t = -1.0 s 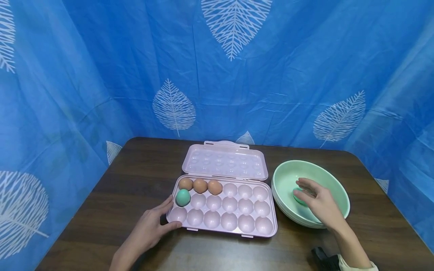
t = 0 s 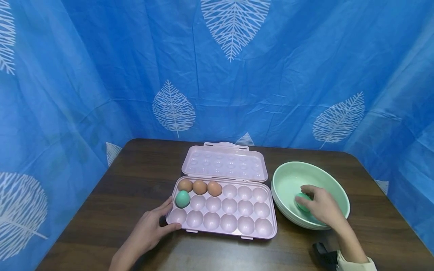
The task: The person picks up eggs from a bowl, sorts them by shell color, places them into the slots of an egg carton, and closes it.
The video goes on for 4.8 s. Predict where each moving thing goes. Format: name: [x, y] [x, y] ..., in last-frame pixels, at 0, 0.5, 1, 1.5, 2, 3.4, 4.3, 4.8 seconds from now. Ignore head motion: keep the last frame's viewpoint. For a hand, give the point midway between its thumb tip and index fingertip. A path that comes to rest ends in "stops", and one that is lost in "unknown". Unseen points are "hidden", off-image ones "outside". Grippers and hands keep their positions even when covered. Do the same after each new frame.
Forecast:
green egg: [302, 200] [296, 204] [296, 201] [296, 200] [297, 197] [296, 188] [280, 187] [267, 191]
right hand: [299, 194] [296, 202] [296, 198] [297, 195] [299, 190] [300, 184] [285, 183] [271, 188]

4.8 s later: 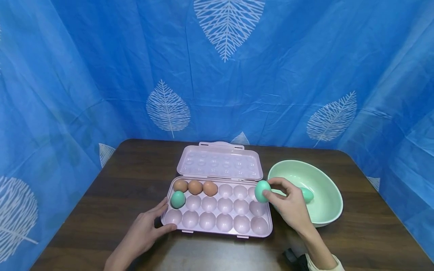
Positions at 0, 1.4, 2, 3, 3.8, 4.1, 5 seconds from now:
green egg: [262, 191] [227, 200] [213, 198] [195, 199] [192, 202] stops
right hand: [266, 188] [227, 197] [214, 196] [196, 196] [192, 201] [192, 200] [206, 196]

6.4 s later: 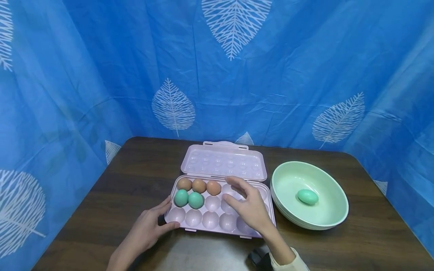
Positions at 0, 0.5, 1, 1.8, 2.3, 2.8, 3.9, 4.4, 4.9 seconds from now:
right hand: [226, 187] [236, 186] [243, 184] [262, 184] [271, 184] [285, 183] [301, 182] [301, 189] [309, 195]

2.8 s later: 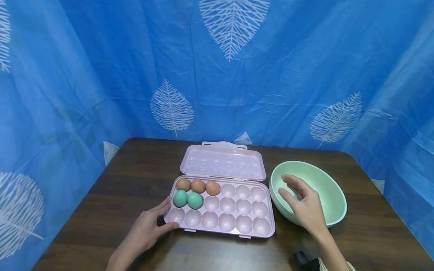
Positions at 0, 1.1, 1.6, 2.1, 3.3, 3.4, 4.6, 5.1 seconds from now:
green egg: [306, 195] [306, 195] [306, 195] [307, 199] [298, 202] [298, 201] [303, 189] [304, 186]
right hand: [283, 183] [299, 182] [299, 189] [307, 194] [297, 198] [297, 198] [306, 183] [308, 180]

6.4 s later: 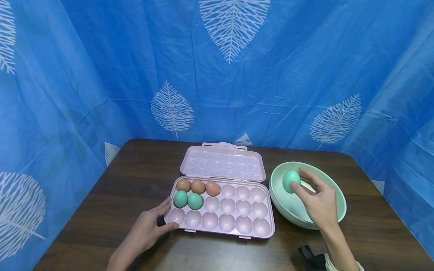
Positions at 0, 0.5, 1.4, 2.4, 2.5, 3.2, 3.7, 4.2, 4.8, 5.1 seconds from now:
green egg: [292, 181] [282, 182] [256, 190] [225, 199] [222, 200] [213, 201] stops
right hand: [297, 177] [288, 178] [259, 186] [226, 193] [224, 194] [215, 196] [214, 196] [214, 195] [241, 169] [252, 148]

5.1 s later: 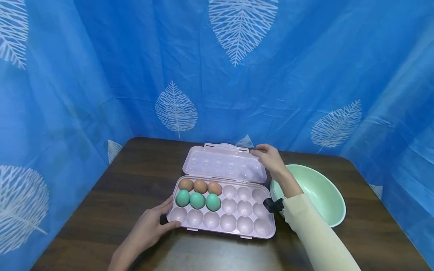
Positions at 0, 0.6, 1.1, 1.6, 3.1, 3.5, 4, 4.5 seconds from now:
pink egg carton with hinged lid: [224, 190] [224, 192] [223, 189] [223, 186] [223, 192] [223, 200] [220, 203] [218, 206]
left hand: [180, 213] [180, 211] [179, 211] [179, 212] [179, 212] [174, 203] [172, 195] [183, 209]
right hand: [255, 150] [261, 149] [262, 147] [262, 143] [270, 162] [266, 185] [262, 204] [249, 221]

